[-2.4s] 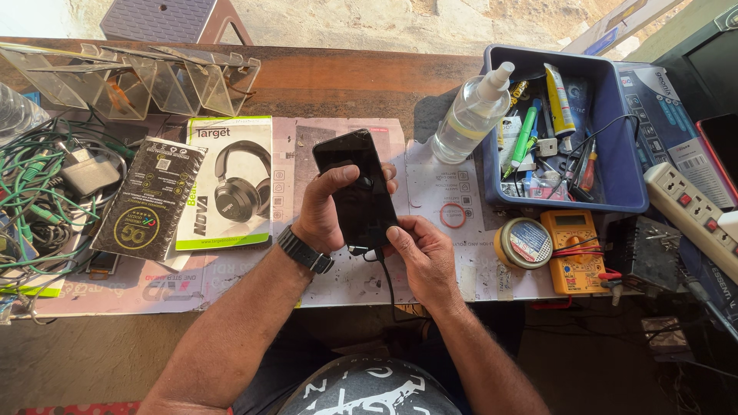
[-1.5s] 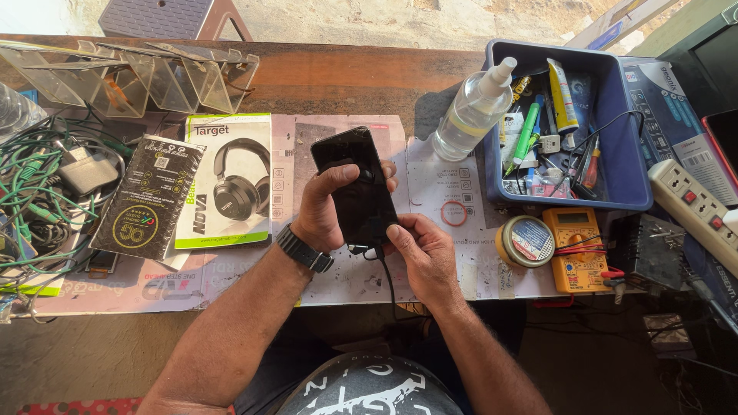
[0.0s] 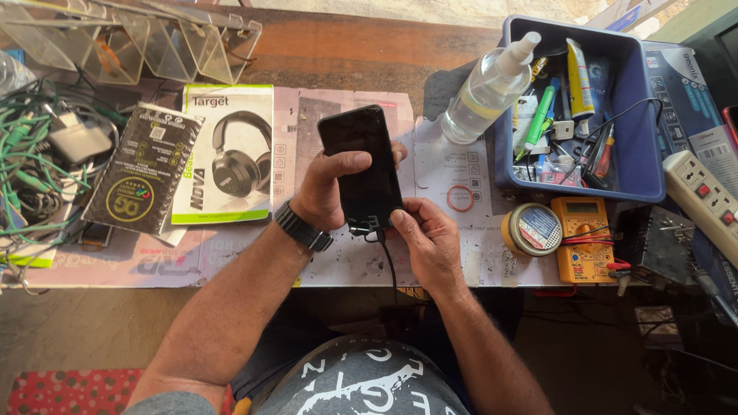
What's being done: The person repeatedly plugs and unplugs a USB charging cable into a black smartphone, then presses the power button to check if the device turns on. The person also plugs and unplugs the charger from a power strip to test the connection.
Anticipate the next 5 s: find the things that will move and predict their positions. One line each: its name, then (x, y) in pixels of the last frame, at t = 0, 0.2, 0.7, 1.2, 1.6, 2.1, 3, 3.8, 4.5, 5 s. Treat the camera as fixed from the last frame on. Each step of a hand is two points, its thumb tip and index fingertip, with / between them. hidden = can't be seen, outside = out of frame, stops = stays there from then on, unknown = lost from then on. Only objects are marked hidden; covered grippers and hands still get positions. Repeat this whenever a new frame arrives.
black smartphone: (362, 168) (362, 170) (364, 172) (366, 174) (364, 174) (362, 171) (379, 172) (374, 163) (376, 157) (373, 156)
black USB charging cable: (392, 269) (389, 271) (389, 272) (391, 275) (390, 275) (384, 268) (399, 268) (393, 258) (400, 257) (401, 248)
left hand: (364, 159)/(385, 148) (363, 161)/(385, 148) (360, 152)/(386, 145) (353, 144)/(388, 141) (354, 147)/(387, 145) (355, 145)/(385, 140) (374, 148)/(403, 150) (373, 143)/(402, 148) (372, 135)/(396, 136) (369, 129)/(394, 131)
right hand: (396, 214)/(390, 209) (395, 215)/(388, 206) (395, 216)/(387, 202) (396, 216)/(389, 205) (396, 218)/(390, 205) (470, 248)/(518, 211) (411, 308)/(447, 263) (457, 273)/(500, 223) (375, 233)/(411, 177) (399, 203)/(402, 183)

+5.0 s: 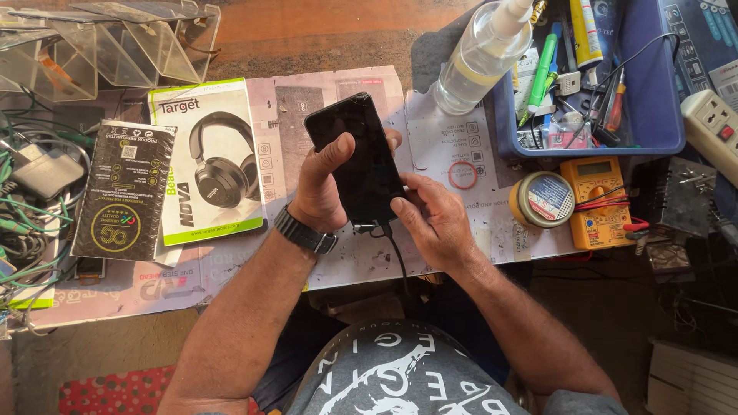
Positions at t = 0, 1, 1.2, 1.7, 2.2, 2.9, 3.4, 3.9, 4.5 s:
black smartphone: (357, 160) (357, 159) (356, 160) (354, 163) (353, 159) (351, 161) (358, 160) (356, 209) (368, 233)
black USB charging cable: (400, 259) (395, 261) (398, 260) (406, 256) (407, 256) (407, 259) (413, 260) (400, 309) (419, 326)
left hand: (346, 141)/(377, 131) (328, 137)/(382, 129) (313, 134)/(390, 135) (325, 138)/(388, 153) (329, 130)/(388, 139) (329, 138)/(385, 145) (342, 137)/(384, 132) (319, 174)/(385, 137) (315, 179)/(403, 157)
right hand: (394, 204)/(395, 180) (391, 205)/(385, 196) (391, 208)/(387, 198) (389, 204)/(382, 198) (389, 195)/(381, 194) (390, 196)/(386, 198) (394, 198)/(390, 190) (397, 339)/(440, 247) (350, 346)/(391, 202)

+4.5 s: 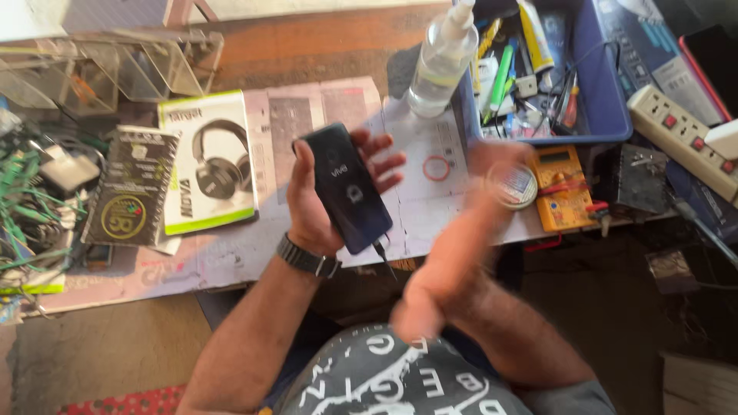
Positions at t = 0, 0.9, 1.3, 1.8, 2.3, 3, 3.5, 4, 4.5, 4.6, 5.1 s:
black smartphone: (344, 188) (371, 160) (350, 173) (370, 176) (357, 157) (364, 136) (367, 130) (368, 131) (363, 129) (363, 135) (362, 140)
black USB charging cable: (390, 270) (416, 251) (391, 259) (404, 259) (415, 249) (410, 231) (414, 225) (417, 229) (412, 219) (411, 220) (408, 226)
left hand: (296, 137)/(372, 125) (342, 152)/(371, 122) (306, 129)/(372, 123) (317, 130)/(387, 120) (321, 137)/(370, 101) (325, 100)/(389, 107) (316, 87)/(392, 110) (315, 87)/(388, 119) (327, 94)/(390, 116) (328, 97)/(389, 114) (327, 101)/(385, 118)
right hand: (324, 273)/(354, 147) (393, 195)/(383, 171) (418, 227)/(459, 170) (356, 271)/(371, 149) (388, 192)/(385, 173) (383, 179)/(384, 162) (384, 175)/(387, 156) (382, 176)/(386, 162) (386, 171)/(380, 151) (387, 170)/(379, 147) (386, 172)/(377, 152)

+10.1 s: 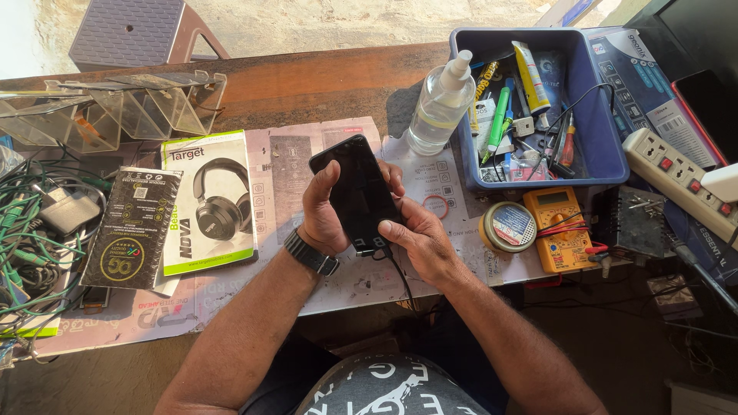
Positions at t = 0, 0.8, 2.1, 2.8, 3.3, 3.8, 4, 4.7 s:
black smartphone: (357, 194) (358, 191) (337, 174) (341, 178) (344, 177) (356, 187) (352, 192) (411, 208)
black USB charging cable: (405, 281) (406, 281) (383, 226) (381, 225) (598, 280) (581, 210) (576, 188) (576, 188)
left hand: (326, 168)/(382, 179) (327, 167)/(379, 178) (302, 152)/(350, 142) (305, 160)/(339, 154) (305, 150)/(349, 150) (333, 152)/(362, 157) (327, 149)/(357, 152) (371, 227)/(346, 235)
right hand: (383, 224)/(375, 205) (385, 222)/(376, 207) (381, 234)/(388, 221) (389, 229)/(398, 217) (616, 209)/(634, 185) (489, 159)/(531, 107) (390, 244)/(389, 213) (413, 231)/(426, 146)

